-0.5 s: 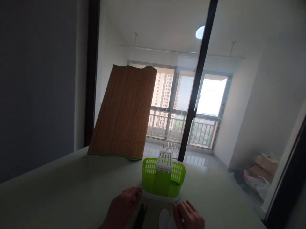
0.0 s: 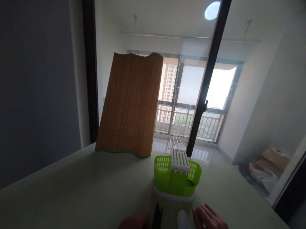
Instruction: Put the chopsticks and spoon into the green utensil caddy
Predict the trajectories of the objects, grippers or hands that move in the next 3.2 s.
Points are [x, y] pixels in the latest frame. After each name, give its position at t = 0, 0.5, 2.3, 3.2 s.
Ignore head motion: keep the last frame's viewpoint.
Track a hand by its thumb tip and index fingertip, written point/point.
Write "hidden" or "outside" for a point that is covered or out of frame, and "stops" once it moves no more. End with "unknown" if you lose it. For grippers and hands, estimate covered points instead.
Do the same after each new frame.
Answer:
black chopsticks: [156, 217] [156, 217] [114, 219] [140, 196]

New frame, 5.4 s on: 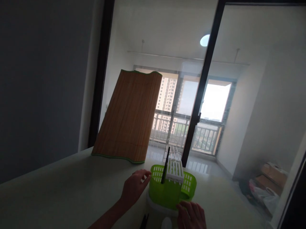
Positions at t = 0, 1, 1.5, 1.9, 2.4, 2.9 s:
black chopsticks: [143, 222] [143, 222] [141, 225] [120, 222] [97, 219] [119, 190]
left hand: [149, 177]/[150, 177] outside outside unknown
right hand: [182, 211]/[176, 207] [172, 220]/[167, 217] [174, 217]/[167, 217] [174, 215]/[167, 217] [173, 216]/[166, 218] [172, 218]/[164, 218]

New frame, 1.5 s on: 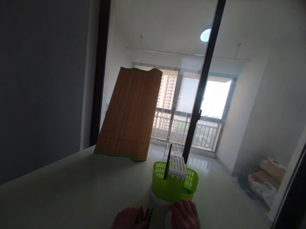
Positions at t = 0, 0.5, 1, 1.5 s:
black chopsticks: [146, 218] [125, 216] [103, 213] [124, 185]

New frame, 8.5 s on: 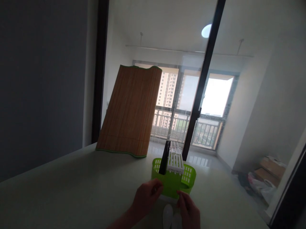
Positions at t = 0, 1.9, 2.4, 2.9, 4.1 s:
white spoon: [168, 216] [159, 160] stops
white spoon: [177, 221] [177, 221] [177, 221] hidden [160, 156]
left hand: [161, 186]/[162, 187] [159, 154]/[158, 156] [168, 196]/[168, 195] [178, 217]/[176, 221] [161, 152]/[159, 153]

